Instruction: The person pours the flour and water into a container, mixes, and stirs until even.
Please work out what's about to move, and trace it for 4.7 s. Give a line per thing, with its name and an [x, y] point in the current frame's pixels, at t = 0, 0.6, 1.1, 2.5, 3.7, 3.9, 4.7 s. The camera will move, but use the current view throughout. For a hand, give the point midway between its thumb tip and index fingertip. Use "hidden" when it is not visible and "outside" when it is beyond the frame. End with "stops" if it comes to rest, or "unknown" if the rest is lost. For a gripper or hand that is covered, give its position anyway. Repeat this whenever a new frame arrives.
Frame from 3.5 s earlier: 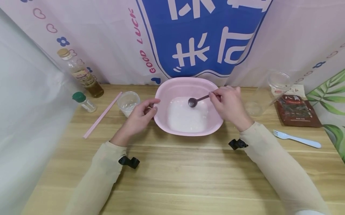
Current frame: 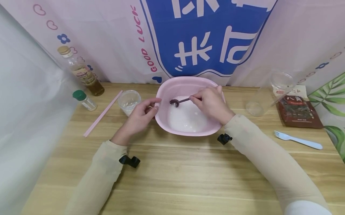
dark brown spoon: [182, 101] [183, 100] [187, 99] [200, 113] [187, 100] [195, 98] [191, 97]
right hand: [186, 99] [188, 98] [190, 99] [208, 105] [193, 97] [199, 95] [194, 96]

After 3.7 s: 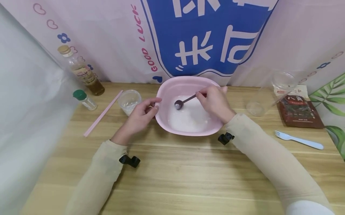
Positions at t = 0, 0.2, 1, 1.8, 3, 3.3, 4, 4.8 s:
dark brown spoon: [187, 100] [195, 97] [191, 97] [193, 96] [209, 100] [214, 103] [206, 97] [209, 100]
right hand: [193, 97] [199, 94] [195, 95] [197, 95] [215, 99] [214, 101] [208, 99] [211, 101]

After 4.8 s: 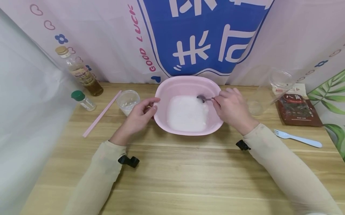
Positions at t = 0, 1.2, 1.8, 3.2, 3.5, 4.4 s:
dark brown spoon: [208, 99] [207, 100] [206, 111] [194, 98] [206, 96] [205, 101]
right hand: [209, 100] [207, 102] [208, 108] [196, 99] [208, 95] [210, 97]

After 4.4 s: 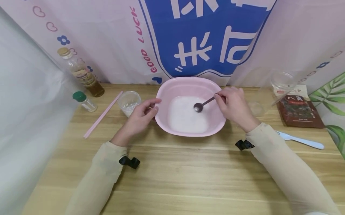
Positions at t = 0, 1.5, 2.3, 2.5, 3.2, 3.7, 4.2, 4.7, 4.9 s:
dark brown spoon: [206, 102] [210, 102] [212, 107] [210, 105] [206, 97] [197, 95] [190, 95] [187, 96] [187, 96]
right hand: [211, 98] [217, 95] [212, 101] [210, 100] [207, 95] [196, 94] [190, 95] stops

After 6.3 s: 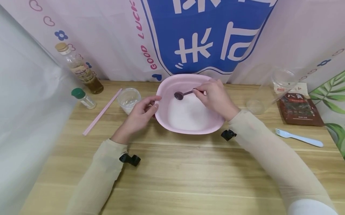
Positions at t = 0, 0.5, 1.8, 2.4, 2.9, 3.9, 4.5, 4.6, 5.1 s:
dark brown spoon: [187, 93] [187, 93] [210, 99] [200, 111] [194, 101] [211, 114] [203, 103] [208, 104] [193, 107]
right hand: [189, 93] [188, 93] [213, 97] [205, 108] [198, 103] [214, 112] [207, 104] [211, 104] [200, 107]

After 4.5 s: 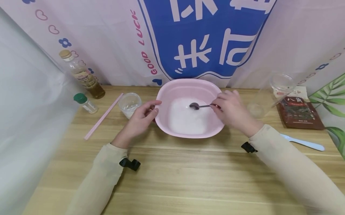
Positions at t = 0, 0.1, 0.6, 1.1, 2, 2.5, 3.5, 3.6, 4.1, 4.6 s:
dark brown spoon: [203, 106] [208, 108] [192, 111] [197, 119] [195, 109] [200, 120] [189, 120] [188, 124] [198, 111] [193, 112]
right hand: [206, 107] [210, 107] [199, 111] [203, 116] [196, 111] [206, 117] [194, 119] [193, 120] [202, 110] [200, 110]

